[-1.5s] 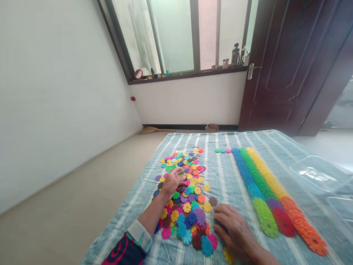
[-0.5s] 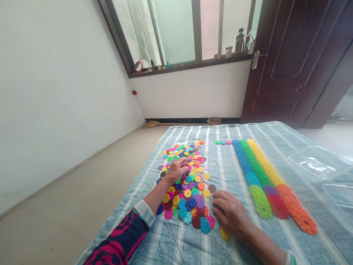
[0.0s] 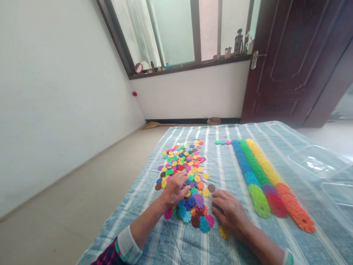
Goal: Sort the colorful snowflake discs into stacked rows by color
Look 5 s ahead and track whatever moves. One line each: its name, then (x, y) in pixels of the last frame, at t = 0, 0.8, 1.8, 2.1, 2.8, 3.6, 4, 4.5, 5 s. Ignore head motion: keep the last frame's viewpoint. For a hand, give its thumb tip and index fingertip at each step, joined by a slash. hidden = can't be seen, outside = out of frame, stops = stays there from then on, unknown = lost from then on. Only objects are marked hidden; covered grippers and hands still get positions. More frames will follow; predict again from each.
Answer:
yellow snowflake discs: (206, 176) (206, 176) (206, 173) (207, 174) (199, 165) (202, 166) (207, 164) (195, 167) hidden
left hand: (189, 186)/(192, 180) (194, 180)/(197, 181) (204, 177)/(203, 176) (204, 176)/(204, 178) (198, 167)/(199, 167) (199, 169)/(199, 170) (204, 166)/(205, 166) (191, 170)/(191, 171) (192, 171)/(192, 172)

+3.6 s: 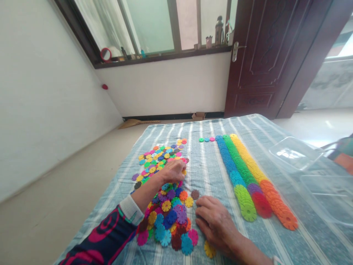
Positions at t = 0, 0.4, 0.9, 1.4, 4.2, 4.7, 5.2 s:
yellow snowflake discs: (184, 172) (190, 168) (176, 174) hidden (195, 139) stops
left hand: (181, 175)/(182, 176) (187, 170)/(189, 170) (172, 178)/(172, 179) (173, 179)/(173, 180) (196, 143)/(195, 138) (195, 143)/(196, 139) (188, 143)/(189, 140)

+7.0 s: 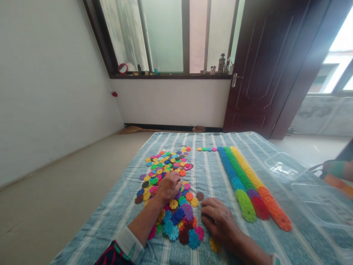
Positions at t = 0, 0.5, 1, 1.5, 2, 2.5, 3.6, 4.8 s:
left hand: (181, 181)/(181, 185) (181, 181)/(181, 186) (181, 182)/(182, 184) (182, 182)/(185, 173) (182, 182)/(186, 178) (182, 182)/(186, 183) (180, 175)/(183, 175) (181, 176)/(181, 176)

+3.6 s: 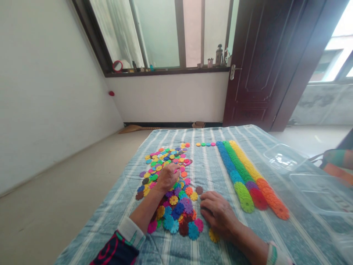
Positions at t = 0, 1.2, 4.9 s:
left hand: (179, 171)/(182, 171) (180, 171)/(180, 171) (209, 143)/(211, 140)

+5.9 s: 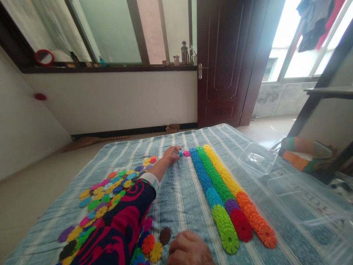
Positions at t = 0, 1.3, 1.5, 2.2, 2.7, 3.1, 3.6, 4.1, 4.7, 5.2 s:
left hand: (177, 157)/(182, 150) (168, 160)/(171, 150) (167, 162)/(169, 154) (173, 160)/(174, 156) (172, 160)/(174, 157) (173, 160)/(172, 157) (176, 158)/(177, 154) (183, 157)/(183, 151) (187, 155)/(186, 150) (187, 155)/(186, 152)

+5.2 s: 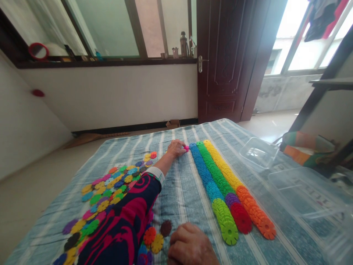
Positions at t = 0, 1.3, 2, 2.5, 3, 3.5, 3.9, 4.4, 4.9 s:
left hand: (187, 150)/(186, 148) (188, 150)/(185, 149) (188, 150)/(186, 147) (188, 150)/(187, 148) (188, 150)/(187, 149) (187, 148)/(186, 146) (179, 148)/(181, 145) (178, 152)/(181, 150) (179, 152)/(183, 149)

